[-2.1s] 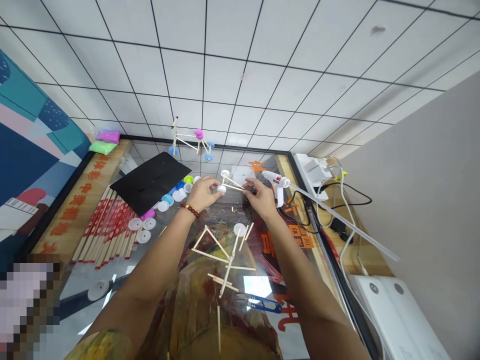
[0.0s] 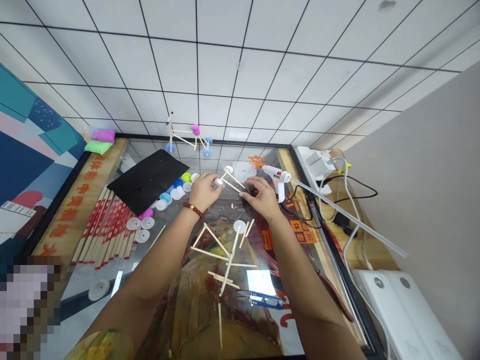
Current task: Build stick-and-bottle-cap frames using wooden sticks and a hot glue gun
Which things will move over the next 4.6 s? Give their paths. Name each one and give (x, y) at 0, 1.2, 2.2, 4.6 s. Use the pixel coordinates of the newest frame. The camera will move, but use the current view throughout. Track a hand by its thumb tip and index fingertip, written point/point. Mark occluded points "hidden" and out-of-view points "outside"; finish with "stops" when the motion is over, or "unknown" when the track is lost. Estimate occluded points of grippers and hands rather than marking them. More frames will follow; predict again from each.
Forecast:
left hand: (222, 186)/(220, 179) (219, 185)/(220, 176) (217, 184)/(217, 171) (216, 185)/(215, 170)
right hand: (241, 192)/(243, 184) (244, 189)/(237, 189) (243, 191)/(239, 190) (267, 177)/(266, 172)

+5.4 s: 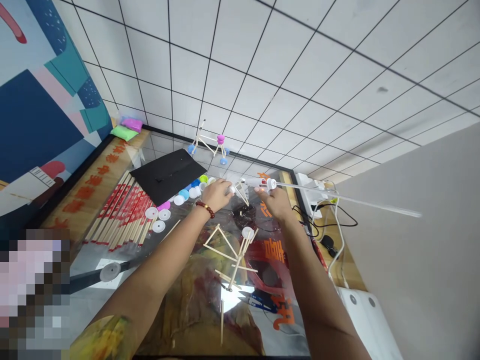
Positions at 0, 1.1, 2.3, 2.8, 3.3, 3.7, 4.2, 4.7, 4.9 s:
white hot glue gun: (266, 185) (265, 185) (266, 186) (265, 186) (265, 186) (264, 187) (268, 190) (268, 191) (278, 190)
left hand: (232, 194)/(233, 187) (231, 194)/(232, 187) (231, 193)/(232, 187) (231, 193)/(232, 187) (231, 193)/(232, 188) (231, 193)/(232, 188) (230, 193)/(232, 185) (229, 193)/(230, 180) (229, 193)/(230, 178)
right hand: (255, 188)/(257, 190) (255, 189)/(257, 189) (256, 189)/(259, 192) (256, 189)/(258, 191) (254, 189)/(256, 191) (254, 191)/(256, 194) (258, 191)/(256, 198) (259, 193)/(257, 192) (268, 193)/(268, 192)

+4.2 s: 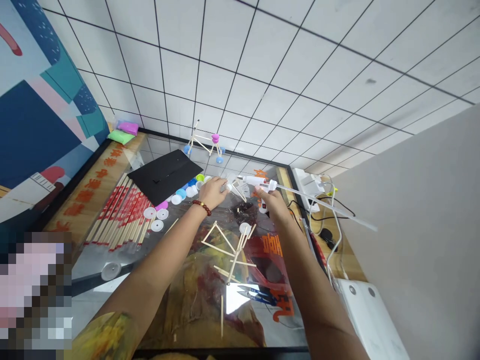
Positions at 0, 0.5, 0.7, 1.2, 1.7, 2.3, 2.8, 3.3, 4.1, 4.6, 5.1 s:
white hot glue gun: (263, 185) (263, 187) (274, 185) (277, 194) stops
triangular stick frame with one white cap: (227, 246) (227, 246) (227, 246) (227, 246) (227, 246) (232, 245) (229, 227) (216, 210) (222, 209) (236, 205) (228, 204)
left hand: (227, 190)/(228, 183) (226, 191)/(227, 177) (226, 191)/(226, 176) (226, 189)/(225, 174) (226, 187)/(225, 169) (222, 256)/(247, 242) (227, 236)/(234, 231) (221, 215)/(222, 208) (229, 228)/(232, 214) (224, 225)/(223, 214) (213, 210)/(213, 199)
right hand: (253, 187)/(252, 194) (254, 189)/(253, 189) (263, 189)/(264, 188) (267, 200)/(271, 201) (272, 206)/(280, 198) (278, 226)/(285, 215) (277, 230)/(280, 218) (262, 234)/(258, 225) (222, 235)/(224, 234) (254, 207)/(250, 208) (250, 209)/(245, 209)

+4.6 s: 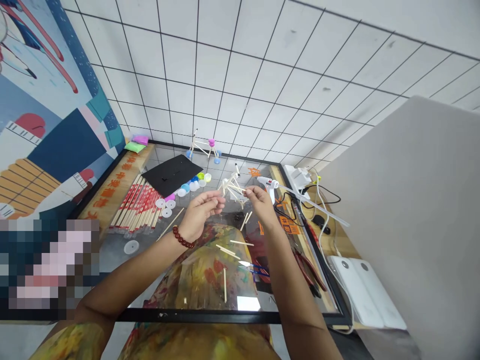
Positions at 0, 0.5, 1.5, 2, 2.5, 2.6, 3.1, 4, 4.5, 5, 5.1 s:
triangular stick frame with one white cap: (231, 190) (225, 191) (213, 214) (206, 202) (203, 202) (201, 201) (207, 203) (218, 204) (222, 200) (212, 202) (208, 205)
short wooden stick: (244, 222) (244, 222) (244, 222) (244, 222) (248, 234) (249, 245) stops
short wooden stick: (248, 217) (248, 217) (248, 217) (248, 217) (255, 226) (256, 226) (262, 227) (273, 231) stops
left hand: (220, 199)/(220, 194) (212, 192)/(212, 185) (222, 199)/(221, 202) (209, 186)/(208, 183) (210, 188)/(207, 184) (208, 187)/(206, 184) (213, 194)/(214, 195) (217, 214)/(217, 185) (218, 212)/(215, 191) (211, 208)/(213, 190) (211, 205)/(213, 191)
right hand: (246, 190)/(243, 193) (243, 193)/(240, 195) (235, 198)/(236, 188) (255, 203)/(250, 202) (255, 217)/(246, 219) (252, 213)/(243, 214) (248, 214)/(237, 209) (233, 205)/(231, 207) (229, 210)/(232, 203) (233, 217)/(232, 206) (230, 221)/(229, 209)

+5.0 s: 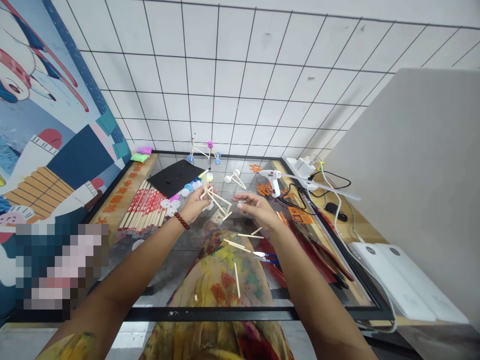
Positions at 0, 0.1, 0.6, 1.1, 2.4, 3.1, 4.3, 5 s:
left hand: (214, 202)/(215, 186) (214, 199)/(215, 187) (218, 196)/(218, 191) (207, 199)/(210, 181) (209, 193)/(208, 187) (212, 189)/(209, 187) (218, 191)/(216, 187) (212, 192)/(211, 181)
right hand: (236, 207)/(235, 198) (234, 211)/(233, 201) (222, 223)/(222, 219) (221, 221)/(222, 217) (225, 206)/(228, 204) (226, 204)/(227, 204) (229, 204)/(231, 203) (239, 196)/(240, 193)

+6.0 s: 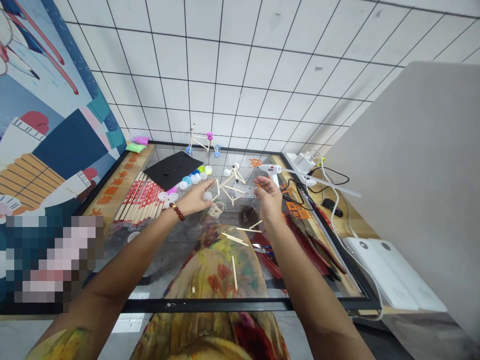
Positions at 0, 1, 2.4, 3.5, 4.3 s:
blue thread snips: hidden (270, 250) hidden (293, 246) (293, 246)
long wooden stick: hidden (164, 230) (164, 230) (165, 226) (179, 222)
short wooden stick: (255, 224) (255, 224) (241, 209) stops
medium wooden stick: (248, 230) (248, 230) (250, 216) (237, 213) (237, 213)
medium wooden stick: (232, 237) hidden (236, 215) (231, 215) (231, 215)
medium wooden stick: (234, 272) (234, 272) hidden (232, 226) (232, 227)
left hand: (215, 205)/(217, 180) (238, 256)/(244, 260) (236, 223)/(234, 222) (196, 215)/(191, 217) (187, 204)/(184, 203)
right hand: (255, 188)/(258, 179) (273, 250)/(271, 244) (268, 252)/(264, 251) (237, 219)/(235, 220) (239, 228)/(234, 227)

